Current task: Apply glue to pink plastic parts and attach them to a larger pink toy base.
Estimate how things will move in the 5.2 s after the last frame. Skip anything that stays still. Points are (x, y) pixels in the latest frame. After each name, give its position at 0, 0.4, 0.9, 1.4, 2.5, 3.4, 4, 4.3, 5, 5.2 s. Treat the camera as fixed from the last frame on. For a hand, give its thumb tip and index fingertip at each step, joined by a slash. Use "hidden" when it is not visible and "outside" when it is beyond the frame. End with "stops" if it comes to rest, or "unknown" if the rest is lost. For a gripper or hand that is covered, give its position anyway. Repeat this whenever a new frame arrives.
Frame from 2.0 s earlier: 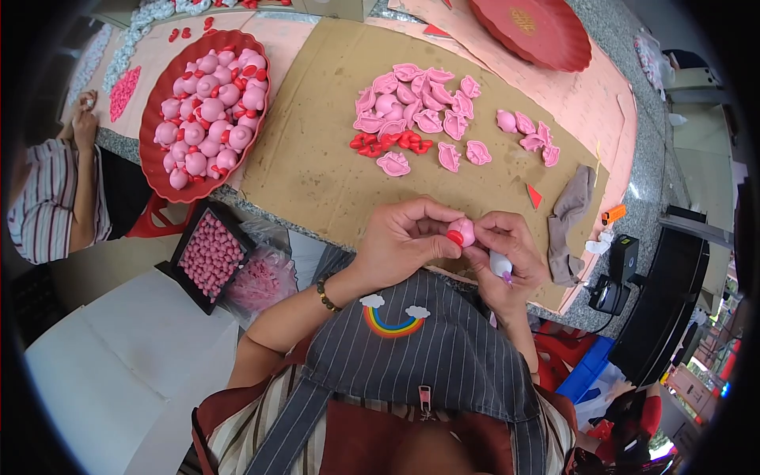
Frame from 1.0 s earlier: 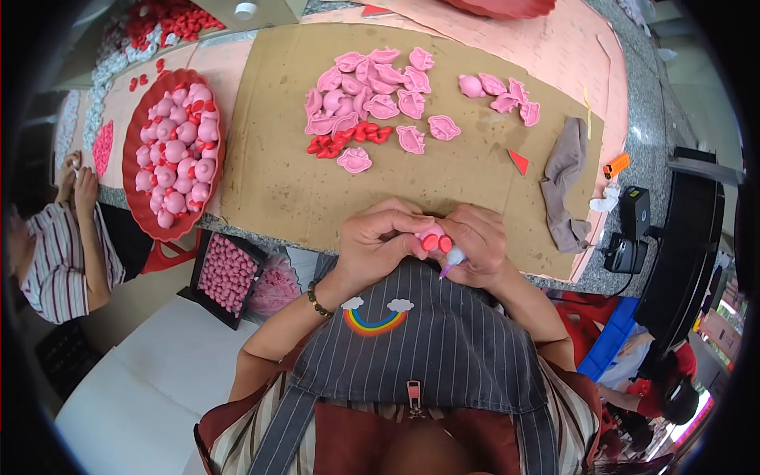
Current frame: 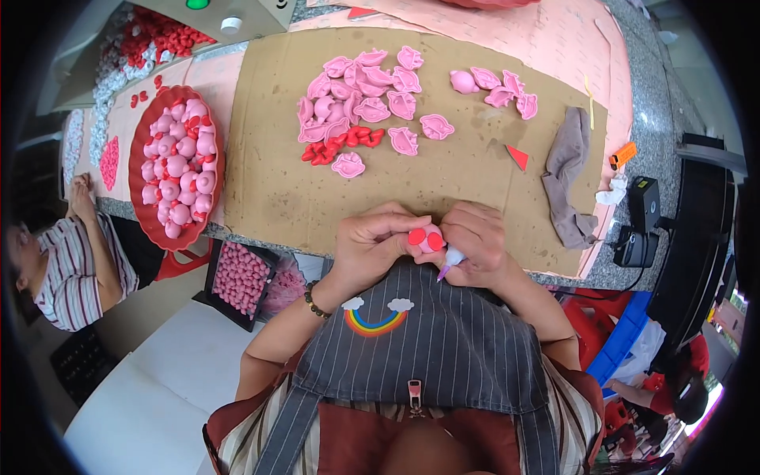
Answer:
pink toy figure with red feet: (426, 240) (369, 234) (341, 192) (343, 184) (410, 181) (474, 206) (436, 208) (437, 222) (442, 241) (443, 239)
white glue bottle with purple nozzle: (452, 258) (414, 260) (391, 226) (389, 219) (421, 236) (513, 198) (482, 223) (482, 227) (477, 225) (476, 225)
left hand: (419, 239)/(428, 218) (355, 225)/(356, 203) (362, 170)/(367, 155) (359, 160)/(366, 144) (375, 205)/(380, 190) (444, 217)/(453, 189) (422, 220)/(429, 184) (423, 230)/(436, 204) (431, 242)/(440, 226) (432, 242)/(442, 227)
right hand: (423, 252)/(450, 240) (409, 258)/(429, 251) (392, 235)/(405, 220) (382, 236)/(404, 210) (424, 238)/(433, 228) (484, 205)/(482, 186) (443, 235)/(445, 194) (446, 239)/(444, 203) (450, 242)/(448, 230) (450, 241)/(447, 229)

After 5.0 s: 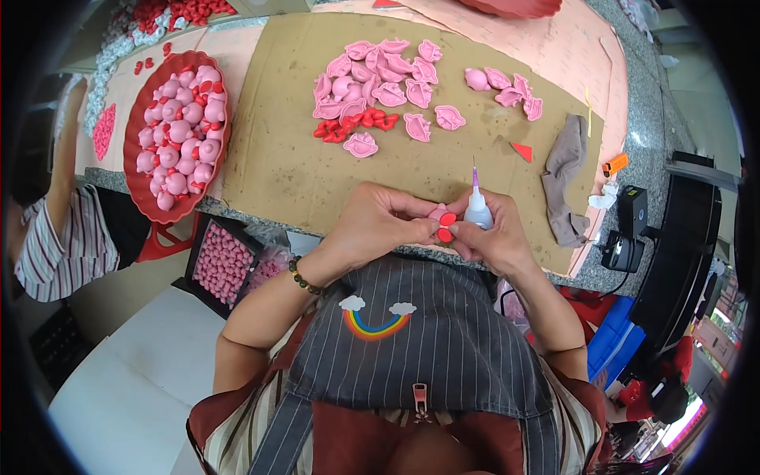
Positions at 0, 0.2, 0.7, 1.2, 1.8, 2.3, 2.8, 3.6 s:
white glue bottle with purple nozzle: (477, 210) (477, 209) (477, 209) (478, 209) (486, 201) (461, 254) (464, 251) (521, 162)

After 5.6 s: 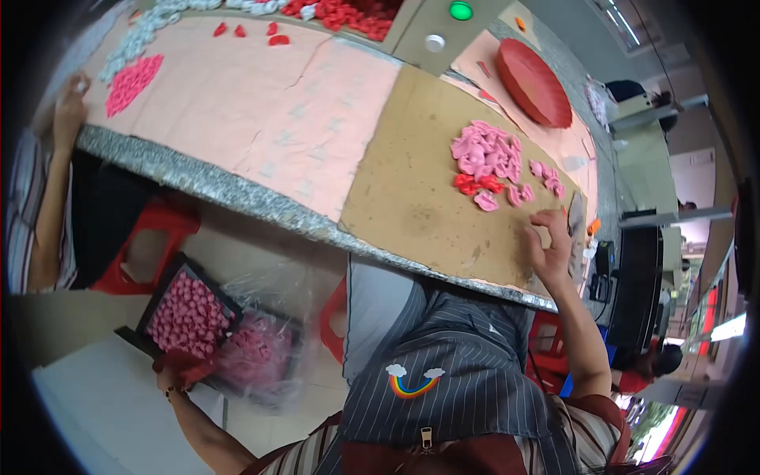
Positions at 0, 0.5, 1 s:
red scalloped plate: (185, 366) (169, 408) outside
bunch of small red plastic parts: (479, 184) (423, 193) (571, 332)
left hand: (167, 357)/(166, 360) (164, 431)/(152, 436) outside
right hand: (532, 227)/(537, 216) (423, 204)/(431, 186) (550, 412)/(536, 358)

